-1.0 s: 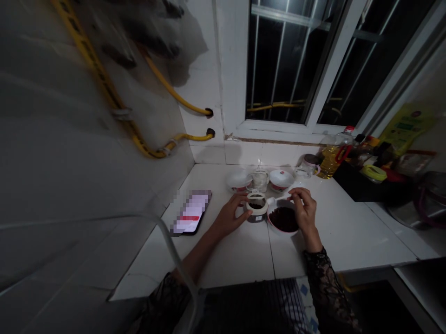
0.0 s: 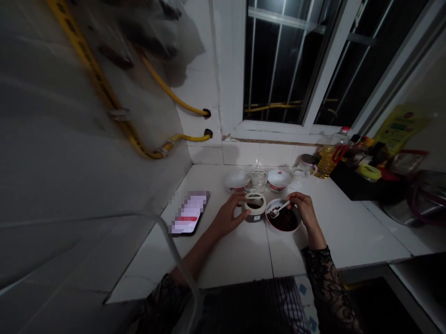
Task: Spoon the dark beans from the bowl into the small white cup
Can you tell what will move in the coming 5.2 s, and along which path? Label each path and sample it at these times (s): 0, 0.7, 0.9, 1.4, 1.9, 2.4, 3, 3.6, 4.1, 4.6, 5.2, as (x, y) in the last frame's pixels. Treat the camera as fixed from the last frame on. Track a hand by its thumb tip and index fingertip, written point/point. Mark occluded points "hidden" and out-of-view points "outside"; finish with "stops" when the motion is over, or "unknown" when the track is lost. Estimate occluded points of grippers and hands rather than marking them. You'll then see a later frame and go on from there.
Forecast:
small white plastic spoon: (282, 208) (262, 200) (277, 195) (279, 210) (281, 208) (282, 203) (276, 196) (280, 210) (281, 207) (280, 200) (281, 197)
right hand: (290, 199)/(287, 200) (274, 197)/(267, 198) (286, 194)/(278, 196) (284, 202)/(279, 205) (289, 199)/(286, 200) (292, 195)/(290, 196) (286, 193)/(278, 194) (285, 201)/(281, 203) (290, 198)/(288, 200) (291, 192)/(289, 193) (292, 192)/(286, 193)

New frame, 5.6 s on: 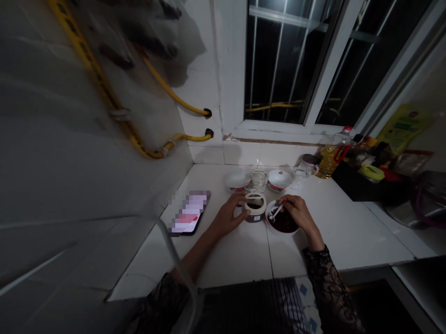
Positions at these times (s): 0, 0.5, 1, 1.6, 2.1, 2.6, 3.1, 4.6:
small white plastic spoon: (277, 212) (281, 209) (281, 209) (281, 199) (271, 199) (278, 211) (282, 208) (282, 200)
right hand: (282, 202)/(278, 206) (289, 199)/(287, 200) (290, 199)/(287, 200) (290, 193)/(288, 193) (282, 195)/(274, 196) (282, 202)/(278, 207) (290, 199)/(286, 200) (292, 193)/(285, 193)

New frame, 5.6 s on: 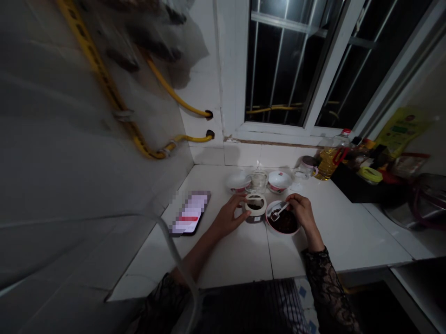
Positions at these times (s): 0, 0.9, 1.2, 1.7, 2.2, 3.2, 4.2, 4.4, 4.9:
small white plastic spoon: (282, 210) (280, 201) (263, 201) (278, 212) (281, 210) (286, 213) (284, 210) (284, 208) (277, 196)
right hand: (290, 200)/(285, 202) (290, 193)/(287, 194) (274, 199)/(267, 200) (286, 203)/(280, 205) (288, 202)/(285, 203) (291, 203)/(288, 208) (292, 202)/(289, 204) (292, 201)/(290, 202) (288, 191)/(284, 193)

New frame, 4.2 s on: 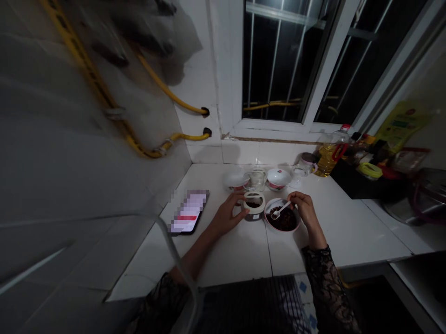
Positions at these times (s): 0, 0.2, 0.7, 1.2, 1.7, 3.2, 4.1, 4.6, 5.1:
small white plastic spoon: (283, 208) (283, 206) (276, 193) (280, 193) (280, 209) (283, 200) (282, 205) (281, 206) (276, 207)
right hand: (291, 199)/(288, 201) (291, 198)/(289, 199) (287, 188)/(283, 190) (292, 189)/(286, 191) (282, 199)/(278, 203) (292, 192)/(289, 194) (288, 196)/(283, 199) (288, 196)/(285, 198) (281, 198)/(278, 202)

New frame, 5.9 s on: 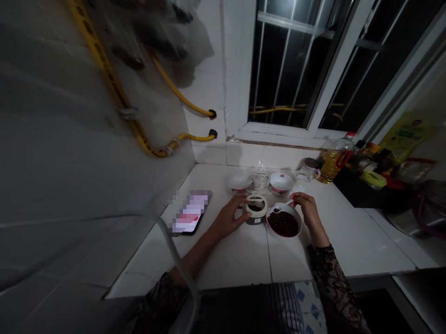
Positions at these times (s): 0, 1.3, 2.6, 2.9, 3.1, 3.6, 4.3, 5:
small white plastic spoon: (285, 205) (282, 211) (284, 209) (276, 197) (263, 203) (282, 211) stops
right hand: (293, 198)/(290, 199) (289, 201)/(285, 204) (291, 199)/(289, 200) (288, 191)/(284, 193) (275, 202)/(268, 204) (289, 203)/(283, 205) (288, 202)/(285, 205) (290, 201)/(287, 202)

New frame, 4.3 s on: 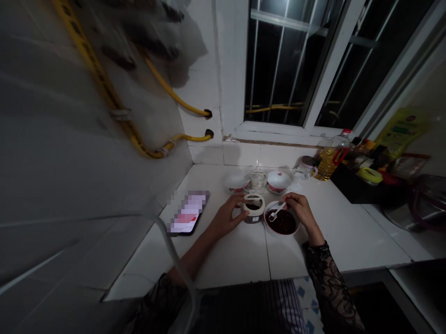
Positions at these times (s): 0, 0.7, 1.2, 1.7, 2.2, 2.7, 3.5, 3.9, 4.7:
small white plastic spoon: (279, 210) (280, 207) (279, 201) (262, 201) (275, 212) (281, 208) (281, 205) (267, 196) (276, 212)
right hand: (285, 200)/(282, 202) (287, 199)/(285, 200) (289, 194)/(286, 195) (274, 201)/(265, 201) (281, 203)/(276, 206) (288, 198)/(285, 200) (289, 196)/(287, 197) (277, 194)/(271, 195) (281, 204)/(275, 206)

